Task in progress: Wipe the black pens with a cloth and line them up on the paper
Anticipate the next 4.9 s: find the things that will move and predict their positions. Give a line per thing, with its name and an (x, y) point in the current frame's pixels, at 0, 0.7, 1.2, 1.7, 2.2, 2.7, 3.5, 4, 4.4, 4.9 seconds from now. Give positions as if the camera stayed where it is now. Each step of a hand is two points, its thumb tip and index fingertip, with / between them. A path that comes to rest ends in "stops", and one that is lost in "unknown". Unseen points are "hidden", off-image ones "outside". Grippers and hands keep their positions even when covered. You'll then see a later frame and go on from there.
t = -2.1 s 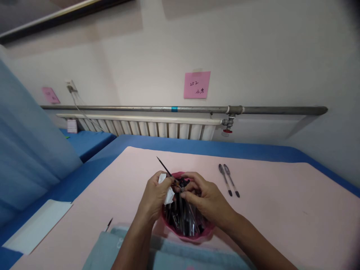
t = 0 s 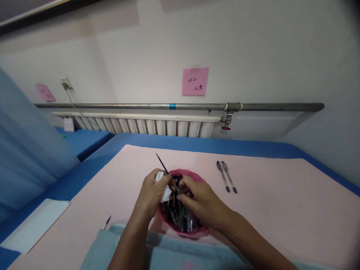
black pen: (167, 173) (168, 173) (181, 184) (175, 172) (167, 172) stops
small white cloth: (165, 191) (166, 192) (172, 204) (170, 199) (166, 195) (164, 193) stops
left hand: (171, 175)/(170, 178) (172, 177)/(171, 179) (186, 189)/(185, 190) (181, 179)/(182, 177) (174, 176)/(173, 177) (174, 170)/(174, 174) stops
right hand: (183, 195)/(181, 194) (182, 196)/(179, 195) (188, 177)/(191, 175) (199, 174)/(198, 177) (207, 204)/(200, 205) (197, 192)/(190, 194) (188, 189)/(177, 180) (186, 187)/(184, 186) (186, 186)/(183, 186) (182, 189)/(178, 184)

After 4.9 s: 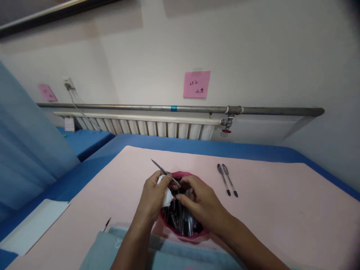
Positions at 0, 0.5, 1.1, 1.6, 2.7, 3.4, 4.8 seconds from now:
black pen: (167, 175) (167, 175) (157, 172) (155, 169) (156, 167) hidden (166, 171)
small white cloth: (167, 195) (167, 195) (158, 191) (158, 191) (158, 193) hidden (165, 199)
left hand: (173, 174)/(173, 178) (173, 174)/(173, 178) (162, 169)/(164, 171) (160, 170)/(162, 168) (159, 173)/(163, 173) unknown
right hand: (183, 192)/(179, 186) (184, 189)/(178, 186) (191, 177)/(190, 177) (185, 190)/(181, 192) (178, 213)/(171, 215) (177, 204)/(176, 210) (181, 184)/(181, 187)

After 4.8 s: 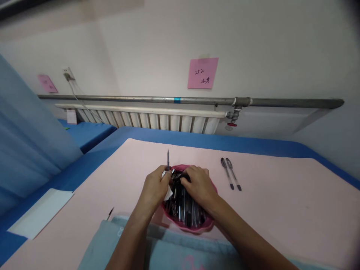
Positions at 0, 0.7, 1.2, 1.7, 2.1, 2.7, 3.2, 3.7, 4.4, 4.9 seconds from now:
black pen: (168, 164) (174, 166) (186, 174) (188, 174) (189, 175) (190, 174) (191, 173) (190, 171) (160, 159) (163, 160)
small white cloth: (168, 191) (172, 196) (176, 203) (177, 204) (178, 205) (181, 204) (184, 203) (185, 201) (162, 183) (165, 185)
left hand: (170, 171)/(173, 171) (176, 174)/(180, 171) (185, 183)/(191, 182) (186, 185)/(194, 183) (186, 185)/(194, 184) (189, 182)/(196, 184) (191, 180)/(197, 179) (190, 176)/(194, 175) (164, 161)/(166, 163) (166, 164)/(169, 166)
right hand: (184, 177)/(183, 180) (187, 170)/(183, 168) (202, 155)/(201, 153) (200, 156)/(200, 154) (200, 157)/(199, 155) (195, 161)/(196, 157) (195, 160)/(192, 164) (190, 165)/(187, 169) (179, 201)/(176, 202) (176, 202)/(175, 206)

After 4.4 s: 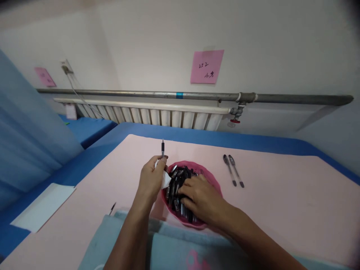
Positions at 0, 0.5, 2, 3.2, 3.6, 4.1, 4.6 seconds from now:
black pen: (163, 154) (166, 156) (199, 171) (198, 170) (197, 170) (195, 171) (185, 169)
small white cloth: (165, 178) (168, 181) (181, 199) (186, 199) (185, 198) (184, 199) (178, 193)
left hand: (167, 157)/(170, 159) (169, 159)/(172, 162) (193, 177)/(200, 173) (194, 175)/(201, 174) (194, 175)/(201, 174) (192, 176)/(199, 176) (182, 171)/(187, 172)
right hand: (182, 197)/(179, 197) (179, 198)/(178, 201) (207, 162)/(204, 157) (206, 157)/(204, 157) (205, 158)/(201, 158) (204, 159)/(201, 158) (202, 159)/(201, 158)

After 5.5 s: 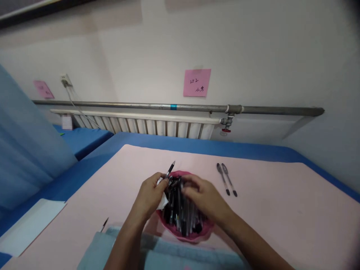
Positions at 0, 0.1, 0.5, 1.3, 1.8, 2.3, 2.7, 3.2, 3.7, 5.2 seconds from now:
black pen: (168, 174) (174, 176) (189, 179) (205, 167) (233, 174) (232, 176) stops
small white cloth: (163, 200) (165, 205) (171, 212) (173, 205) (171, 207) (168, 209) (166, 210) (168, 212) (169, 213) (167, 210)
left hand: (168, 179)/(171, 182) (174, 182)/(176, 186) (183, 192)/(187, 193) (182, 184)/(182, 183) (179, 186)/(179, 185) unknown
right hand: (184, 189)/(180, 181) (196, 171)/(195, 164) (200, 167)/(201, 159) (202, 166)/(198, 167) (232, 173)/(229, 174) (215, 166)/(211, 167) (193, 181)/(189, 183) (194, 179)/(190, 182) (187, 188)/(184, 190) (199, 166)/(199, 169)

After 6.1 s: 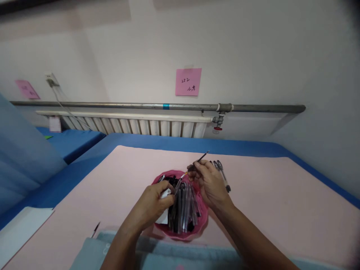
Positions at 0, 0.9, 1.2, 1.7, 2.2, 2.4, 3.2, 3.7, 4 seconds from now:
small white cloth: (164, 213) (163, 210) (157, 199) (148, 195) (151, 197) (152, 197) stops
clear-barrel black pen: (177, 187) (177, 179) (164, 177) (155, 177) (157, 179) stops
left hand: (173, 197)/(175, 197) (172, 192)/(175, 193) (165, 180)/(165, 181) (158, 173)/(155, 174) (160, 176)/(157, 178) (161, 177)/(158, 178) (162, 177)/(159, 179) stops
right hand: (194, 162)/(196, 164) (184, 169)/(181, 171) (186, 171)/(184, 173) (194, 210)/(191, 220) (194, 220)/(194, 231) (185, 215)/(182, 227) (202, 204)/(201, 216) (199, 204)/(200, 211) (196, 206)/(194, 214)

